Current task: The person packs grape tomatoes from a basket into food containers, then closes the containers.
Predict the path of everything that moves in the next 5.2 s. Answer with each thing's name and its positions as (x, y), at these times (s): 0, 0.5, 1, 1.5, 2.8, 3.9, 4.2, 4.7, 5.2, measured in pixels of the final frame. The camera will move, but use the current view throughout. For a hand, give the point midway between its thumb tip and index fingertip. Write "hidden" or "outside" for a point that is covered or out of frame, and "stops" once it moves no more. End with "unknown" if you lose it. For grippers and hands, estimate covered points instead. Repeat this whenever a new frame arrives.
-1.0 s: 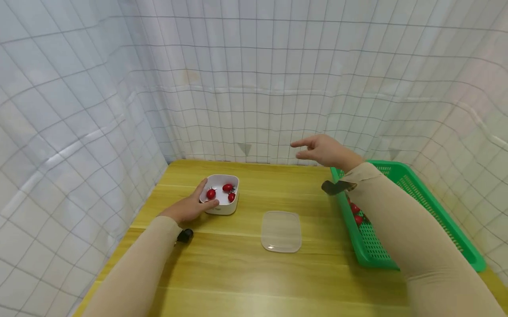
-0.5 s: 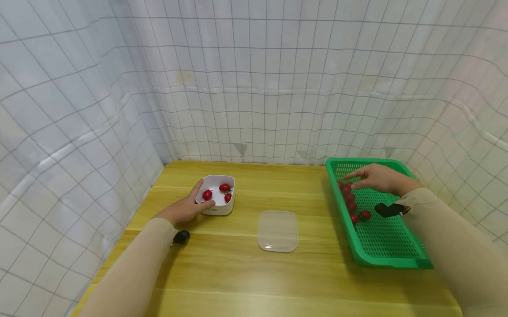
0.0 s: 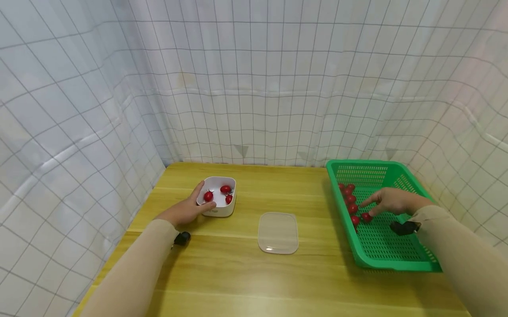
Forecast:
red grape tomato: (366, 217) (366, 217) (365, 217) (365, 216) (364, 215) (325, 162) (280, 160) (225, 175) (211, 182)
right hand: (355, 211) (356, 216) (356, 217) (355, 216) (355, 217) (312, 163) (269, 162) (215, 178) (202, 184)

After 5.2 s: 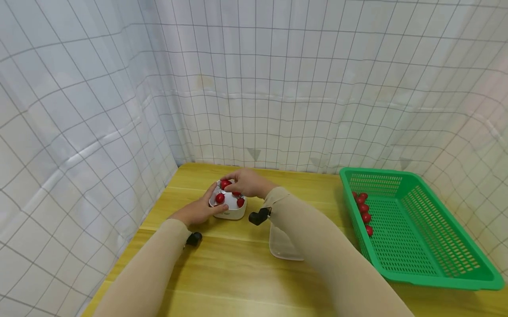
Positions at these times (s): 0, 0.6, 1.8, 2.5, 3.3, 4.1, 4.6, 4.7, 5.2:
red grape tomato: (225, 184) (228, 201) stops
right hand: (215, 185) (212, 183) (350, 173) (359, 210) (359, 218) (359, 223) stops

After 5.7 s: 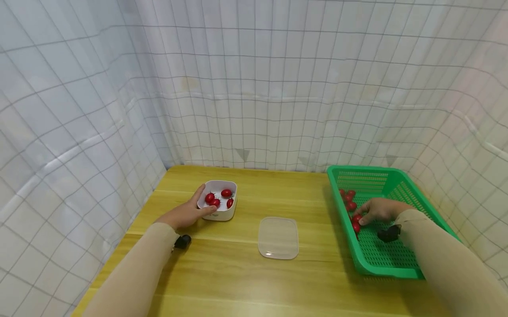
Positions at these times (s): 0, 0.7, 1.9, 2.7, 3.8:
red grape tomato: (357, 217) (359, 204) (271, 164) (217, 183) (221, 207)
right hand: (348, 221) (349, 205) (260, 167) (208, 184) (232, 153)

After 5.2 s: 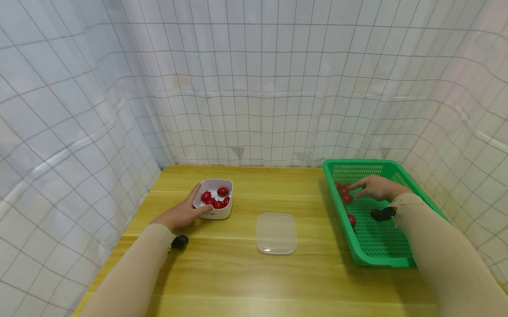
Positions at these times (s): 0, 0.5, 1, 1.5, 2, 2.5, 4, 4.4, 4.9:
red grape tomato: (347, 199) (347, 199) (348, 202) (348, 202) (348, 202) (347, 202) (324, 156) (281, 161) (238, 175)
right hand: (341, 194) (341, 198) (338, 201) (339, 202) (339, 203) (339, 203) (312, 159) (270, 164) (228, 177)

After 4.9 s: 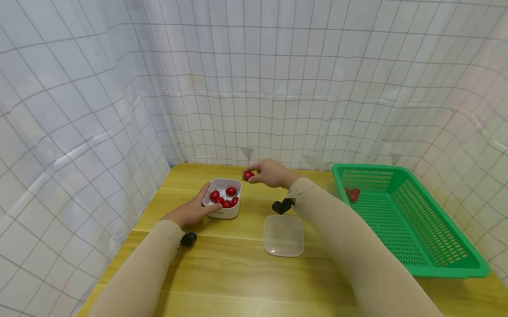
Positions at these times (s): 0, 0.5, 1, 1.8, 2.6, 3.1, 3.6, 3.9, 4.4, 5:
red grape tomato: (248, 175) (231, 182) (227, 197) stops
right hand: (238, 177) (220, 184) (215, 186) (274, 145) (348, 185) (345, 196) (344, 201) stops

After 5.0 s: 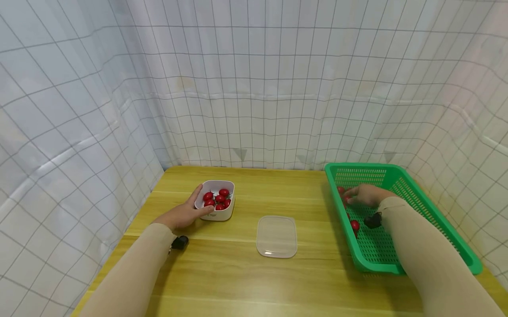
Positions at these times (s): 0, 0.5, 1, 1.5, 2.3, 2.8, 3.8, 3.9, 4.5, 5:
red grape tomato: (347, 201) (346, 201) (346, 200) (346, 200) (350, 194) (345, 166) (237, 171) (230, 174) (219, 182) (223, 194)
right hand: (336, 200) (336, 200) (337, 200) (336, 199) (340, 195) (333, 168) (227, 172) (221, 176) (208, 184) (206, 181)

